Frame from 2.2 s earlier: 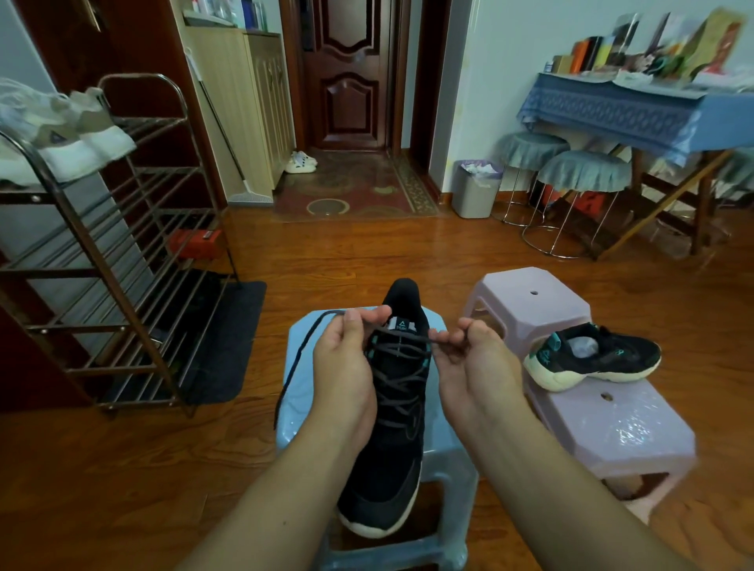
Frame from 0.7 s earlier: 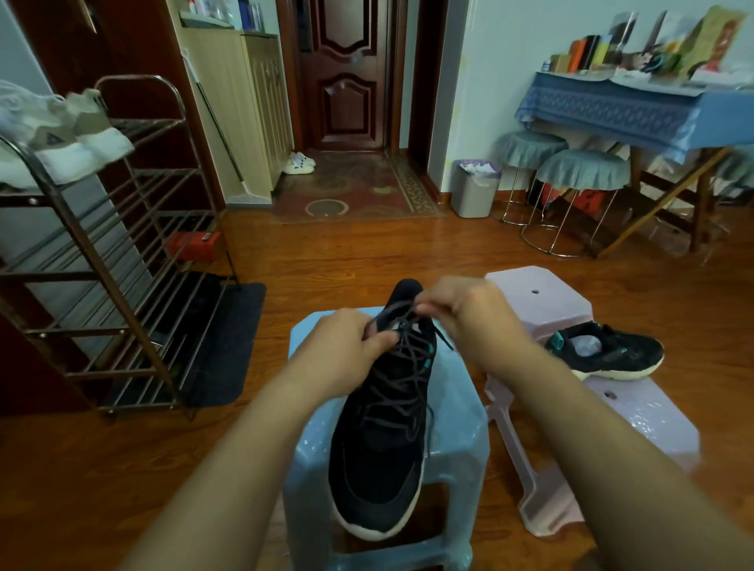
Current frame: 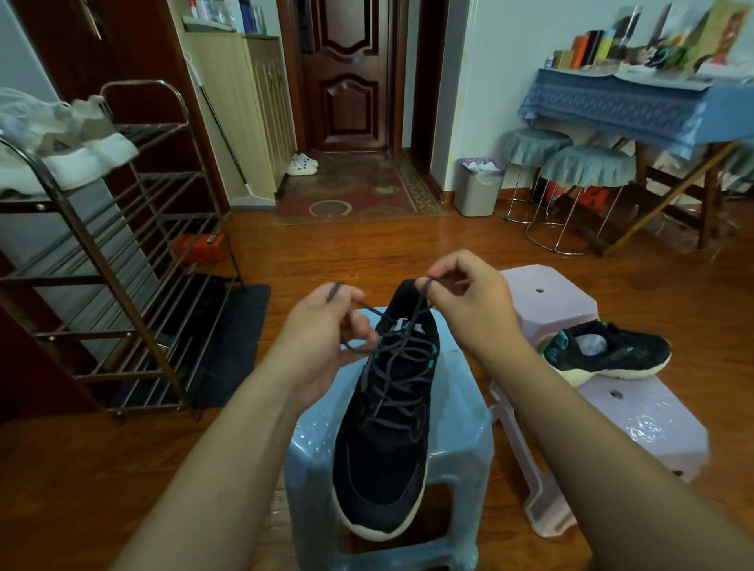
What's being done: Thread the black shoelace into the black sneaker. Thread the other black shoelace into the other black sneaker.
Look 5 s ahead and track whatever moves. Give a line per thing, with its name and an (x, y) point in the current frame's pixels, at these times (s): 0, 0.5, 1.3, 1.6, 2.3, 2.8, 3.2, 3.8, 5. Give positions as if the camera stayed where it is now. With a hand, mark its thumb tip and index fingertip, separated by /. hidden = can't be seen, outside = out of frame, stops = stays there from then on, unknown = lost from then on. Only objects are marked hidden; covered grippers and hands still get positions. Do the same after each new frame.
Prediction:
black sneaker with teal accents: (388, 418) (388, 418) (388, 418) (388, 418) (377, 365) (455, 343) outside (721, 407) (677, 435)
black shoelace: (401, 347) (396, 337) (401, 347) (406, 355) (360, 315) (448, 290) outside (707, 388) (685, 397)
black sneaker with teal accents: (604, 353) (604, 353) (604, 353) (604, 353) (604, 353) (604, 353) (634, 356) (625, 304) (371, 355)
left hand: (350, 291)/(367, 302) (389, 295)/(408, 321) (391, 317)/(365, 340) (394, 354)/(370, 337) (348, 401)/(343, 341) (412, 380)/(408, 320) (558, 367)/(587, 331) (585, 327)/(564, 313) (466, 411)/(491, 403)
right hand: (421, 280)/(430, 276) (447, 266)/(444, 273) (417, 306)/(409, 310) (449, 284)/(427, 277) (423, 399)/(410, 356) (445, 375)/(446, 340) (733, 387)/outside (661, 443)/(671, 410) (500, 418)/(504, 383)

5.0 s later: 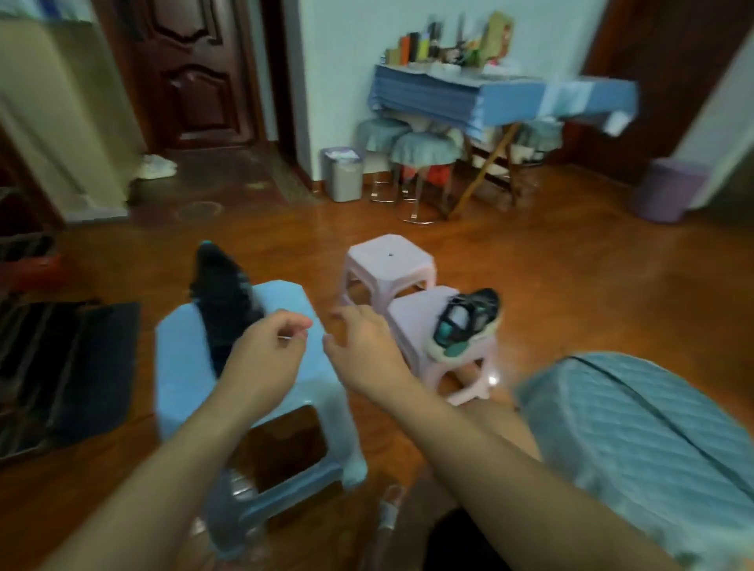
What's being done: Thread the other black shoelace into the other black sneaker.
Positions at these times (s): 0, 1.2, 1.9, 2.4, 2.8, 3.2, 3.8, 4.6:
black shoelace: (666, 419) (284, 375) (259, 327) (319, 330) (286, 484) (288, 407) (302, 379) (317, 392)
left hand: (300, 333)/(315, 324) (192, 199)/(203, 207) (152, 308)/(131, 306) (175, 365)/(169, 363) (229, 389)/(225, 389) (182, 418)/(197, 413) (148, 416)/(161, 421) (83, 391)/(108, 389)
right hand: (329, 336)/(335, 314) (423, 272)/(408, 295) (242, 246)/(247, 293) (379, 319)/(384, 331) (254, 388)/(245, 407) (338, 365)/(338, 380) (354, 357)/(338, 373) (362, 395)/(350, 407)

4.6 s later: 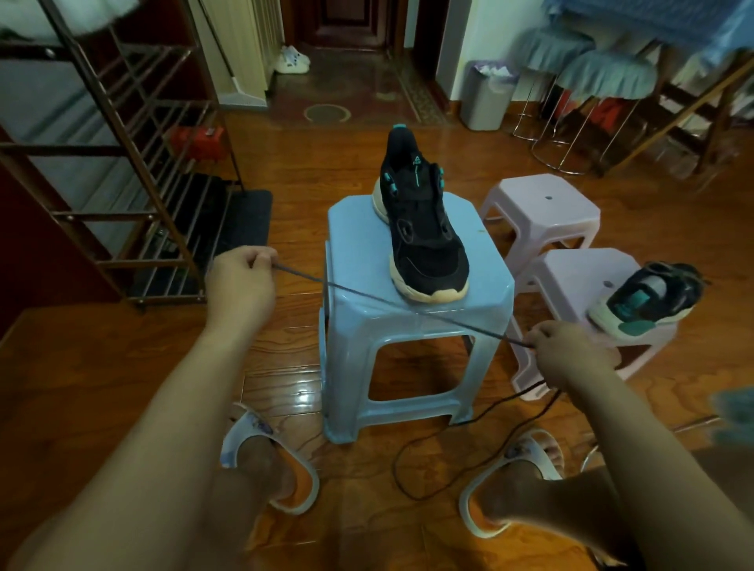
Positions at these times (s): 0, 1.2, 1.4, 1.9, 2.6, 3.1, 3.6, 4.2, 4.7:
black shoelace: (436, 320) (439, 358) (443, 349) (438, 355) (467, 299) (472, 303) (473, 307) (469, 316) (472, 313)
left hand: (263, 253)/(284, 258) (413, 203)/(423, 220) (426, 209)/(434, 221) (420, 211)/(429, 219) (414, 214)/(424, 220) (406, 240)/(403, 254) (410, 246)/(408, 256) (404, 239)/(401, 253) (414, 218)/(405, 232)
right hand: (533, 338)/(520, 347) (463, 228)/(459, 232) (455, 235)/(454, 243) (455, 223)/(457, 237) (504, 186)/(499, 185) (475, 205)/(480, 189) (465, 211)/(463, 198) (438, 215)/(427, 204) (436, 225)/(427, 206)

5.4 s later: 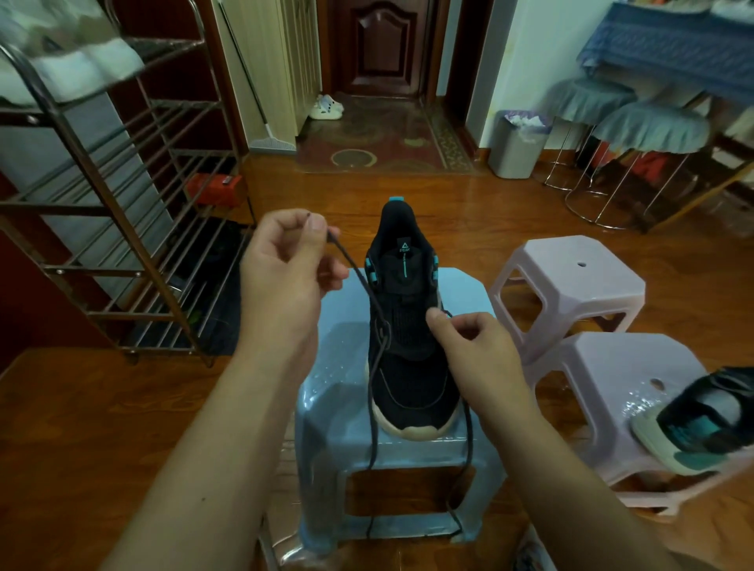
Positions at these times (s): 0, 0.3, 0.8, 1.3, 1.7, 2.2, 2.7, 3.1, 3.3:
black shoelace: (465, 459) (464, 457) (459, 434) (469, 424) (471, 426) (479, 451) (455, 123) (510, 74) (502, 111)
left hand: (316, 222)/(324, 227) (312, 230)/(318, 233) (395, 230)/(399, 218) (416, 230)/(421, 219) (421, 234)/(430, 225) (415, 206)/(423, 202) outside unknown
right hand: (431, 308)/(443, 323) (431, 298)/(434, 307) (430, 239)/(416, 239) (429, 226)/(424, 197) (427, 238)/(458, 165) (416, 326)/(408, 291) (423, 345)/(409, 307) (378, 334)/(443, 302) (360, 361)/(454, 312)

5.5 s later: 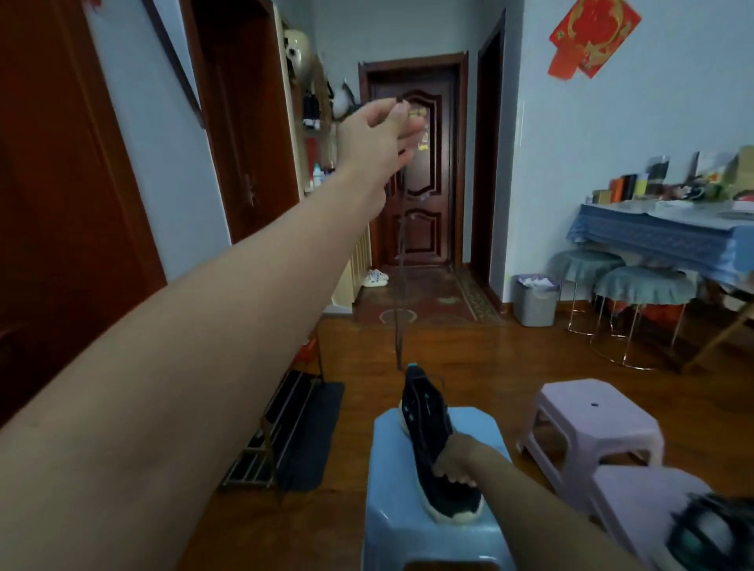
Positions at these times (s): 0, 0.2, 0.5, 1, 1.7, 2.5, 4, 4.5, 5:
black shoelace: hidden (378, 364) (380, 417) (415, 419) (431, 451) (378, 508) (405, 519) (454, 484) (451, 460)

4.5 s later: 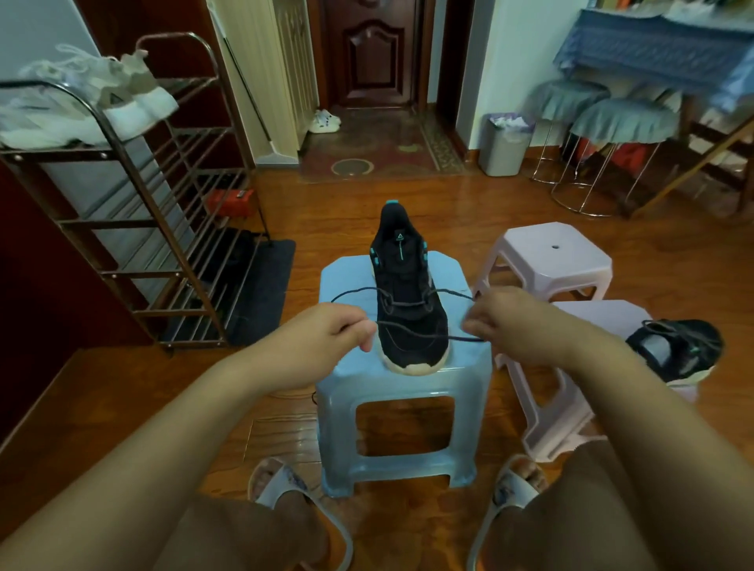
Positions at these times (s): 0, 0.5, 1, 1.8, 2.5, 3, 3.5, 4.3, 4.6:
black shoelace: (412, 327) (409, 303) (398, 304) (366, 302) (401, 304) (384, 298) (383, 297) (409, 305) (423, 302)
left hand: (377, 322)/(370, 352) (376, 286)/(383, 274) (372, 299)/(375, 305) (359, 280)/(370, 277) (371, 281)/(376, 290) (378, 280)/(375, 292) (374, 277)/(372, 291) (371, 293)/(388, 275) (390, 301)/(390, 270)
right hand: (462, 322)/(459, 331) (458, 262)/(445, 268) (415, 281)/(412, 285) (373, 294)/(363, 287) (414, 277)/(406, 270) (391, 286)/(382, 274) (385, 285)/(381, 281) (442, 246)/(437, 249) (519, 230)/(512, 235)

